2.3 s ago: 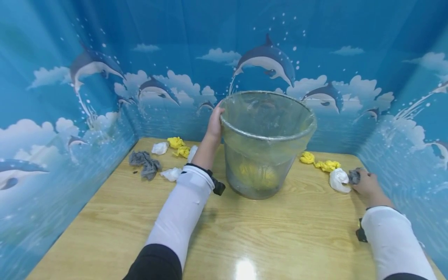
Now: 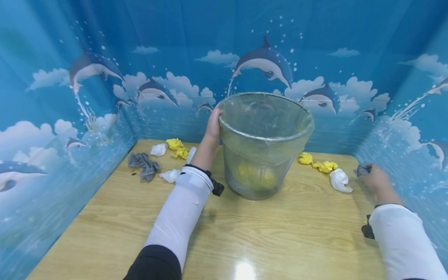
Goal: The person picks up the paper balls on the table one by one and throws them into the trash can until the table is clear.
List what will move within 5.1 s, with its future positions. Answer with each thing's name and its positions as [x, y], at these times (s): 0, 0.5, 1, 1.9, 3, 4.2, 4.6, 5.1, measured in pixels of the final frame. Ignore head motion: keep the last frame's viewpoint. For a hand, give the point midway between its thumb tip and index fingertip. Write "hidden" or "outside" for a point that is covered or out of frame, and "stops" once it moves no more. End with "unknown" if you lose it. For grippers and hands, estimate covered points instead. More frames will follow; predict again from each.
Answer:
gray paper ball: [362, 170] [362, 159] [362, 136] [330, 100] [297, 98] hidden hidden hidden
right hand: [364, 172] [362, 159] [361, 133] [328, 95] [292, 95] unknown

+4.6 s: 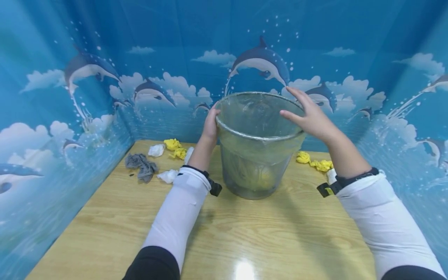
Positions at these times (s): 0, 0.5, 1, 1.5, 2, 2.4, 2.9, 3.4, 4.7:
right hand: [283, 98] [306, 91] [331, 97] [336, 121] [332, 146] [332, 156] [334, 168] [333, 173] [329, 179]

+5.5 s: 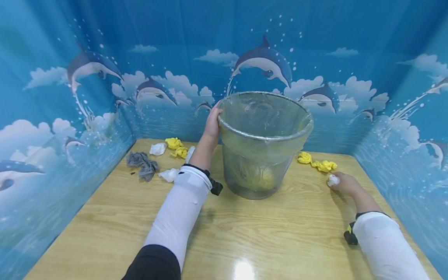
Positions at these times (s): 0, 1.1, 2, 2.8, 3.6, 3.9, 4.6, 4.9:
white paper ball: [333, 180] [340, 165] [338, 126] [315, 93] [287, 106] hidden hidden hidden
right hand: [332, 181] [338, 164] [333, 122] [306, 89] [278, 101] [278, 101] unknown

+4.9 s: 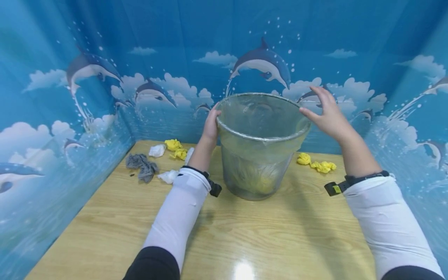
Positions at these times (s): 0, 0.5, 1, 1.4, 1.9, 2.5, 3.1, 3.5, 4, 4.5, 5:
elongated yellow paper wad: [323, 166] [323, 166] [323, 166] [323, 166] [323, 166] [314, 166] [314, 169] [314, 170] [315, 171] [316, 170] [327, 164]
right hand: [305, 95] [332, 100] [332, 122] [321, 139] [317, 160] [315, 168] [315, 171] [315, 172] [318, 173] [320, 172] [328, 165]

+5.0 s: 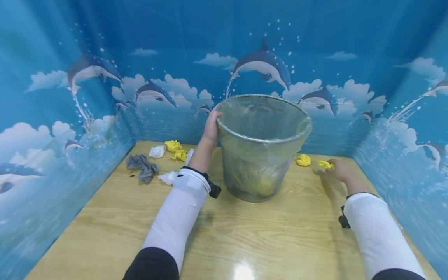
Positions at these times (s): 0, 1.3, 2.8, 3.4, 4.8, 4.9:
elongated yellow paper wad: [327, 165] [327, 120] [274, 132] hidden hidden hidden
right hand: [328, 166] [324, 117] [277, 110] [289, 104] [311, 124] [307, 131]

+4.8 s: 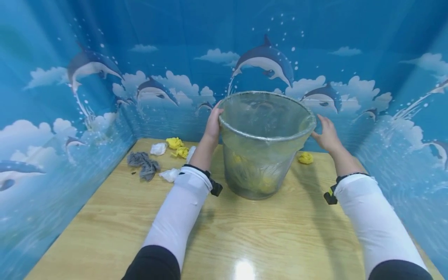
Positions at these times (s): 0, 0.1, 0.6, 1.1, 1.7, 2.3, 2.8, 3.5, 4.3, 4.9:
round yellow paper ball: [305, 158] [305, 158] [305, 158] [303, 160] [301, 164] [303, 166] [306, 164] [310, 149] [327, 112] [311, 94]
right hand: [314, 122] [310, 129] [299, 151] [300, 158] [298, 163] [300, 167] [302, 164] [306, 150] [317, 108] [298, 89]

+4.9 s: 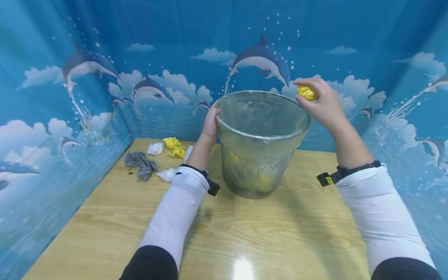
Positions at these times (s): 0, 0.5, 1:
round yellow paper ball: [307, 93] [290, 95] [267, 137]
right hand: [294, 88] [277, 92] [266, 96]

